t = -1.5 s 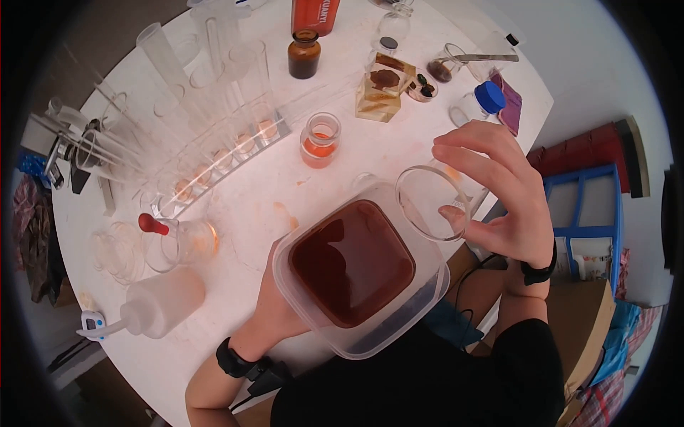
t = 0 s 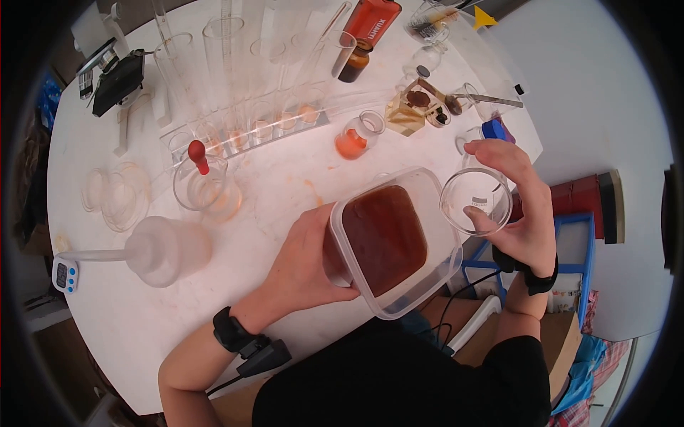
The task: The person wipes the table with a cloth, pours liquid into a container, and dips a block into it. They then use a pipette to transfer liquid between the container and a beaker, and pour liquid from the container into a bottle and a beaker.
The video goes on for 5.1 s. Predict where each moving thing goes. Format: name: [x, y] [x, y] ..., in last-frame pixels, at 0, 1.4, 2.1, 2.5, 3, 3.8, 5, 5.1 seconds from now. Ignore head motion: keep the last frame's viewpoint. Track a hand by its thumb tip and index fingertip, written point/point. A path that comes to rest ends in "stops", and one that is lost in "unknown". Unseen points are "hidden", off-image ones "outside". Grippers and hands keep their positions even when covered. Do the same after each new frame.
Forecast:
clear square plastic container: [390, 241] [368, 244] [283, 286] stops
empty clear beaker: [477, 200] [589, 114] [563, 100] [478, 129] [496, 210] [415, 227] [388, 219] [388, 219]
left hand: [361, 284]/[355, 206] [371, 297]/[352, 223] [310, 328]/[242, 262] [309, 330]/[247, 256] [305, 326]/[242, 256] [320, 327]/[241, 251] [378, 270]/[358, 215] [385, 250]/[365, 194]
right hand: [473, 209]/[476, 156] [588, 108]/[588, 89] [565, 102]/[566, 93] [472, 145]/[480, 131] [478, 235]/[518, 174] [420, 253]/[411, 206] [488, 211]/[492, 192] [487, 207]/[491, 190]

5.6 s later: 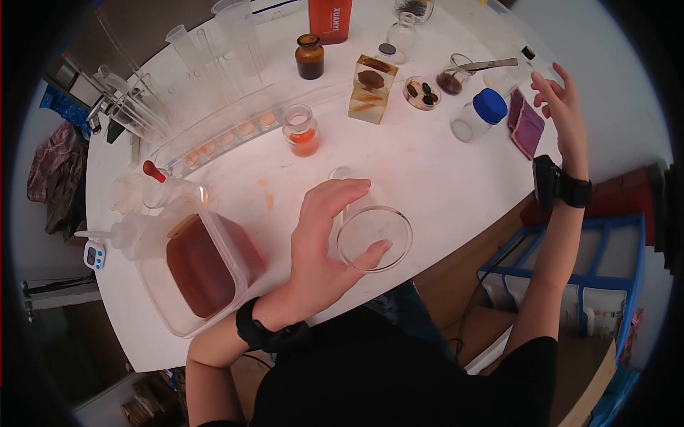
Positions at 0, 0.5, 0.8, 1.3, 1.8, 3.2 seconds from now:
empty clear beaker: [369, 235] [398, 187] [390, 180] [389, 178] [388, 181] [362, 200]
long metal tweezers: [485, 65] [483, 61] [495, 48] [546, 77] [485, 238] [487, 67]
left hand: [380, 242]/[365, 188] [400, 210]/[386, 152] [395, 204]/[374, 150] [393, 205]/[370, 150] [398, 201]/[370, 149] [330, 344]/[347, 304]
right hand: [532, 74]/[547, 67] [480, 54]/[480, 58] [512, 35]/[506, 38] [618, 118]/[598, 100] [585, 333]/[580, 286] [546, 94]/[559, 70]

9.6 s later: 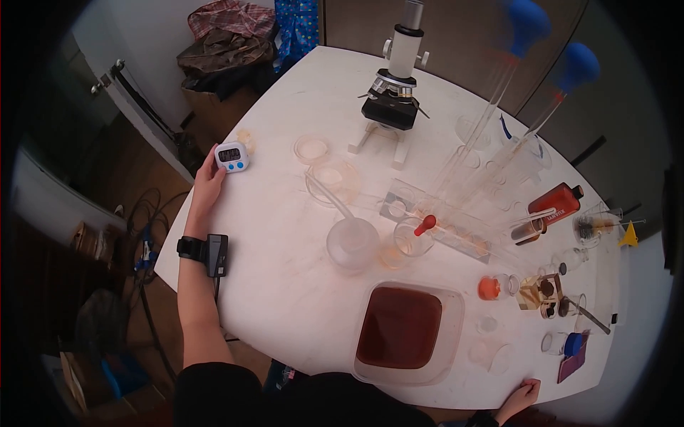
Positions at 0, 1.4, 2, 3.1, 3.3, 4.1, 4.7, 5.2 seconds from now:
left hand: [225, 169]/[219, 144] [92, 303]/[80, 289] [180, 161]/[185, 160] [249, 161]/[214, 146] [248, 161]/[211, 147] [221, 164]/[221, 153] stops

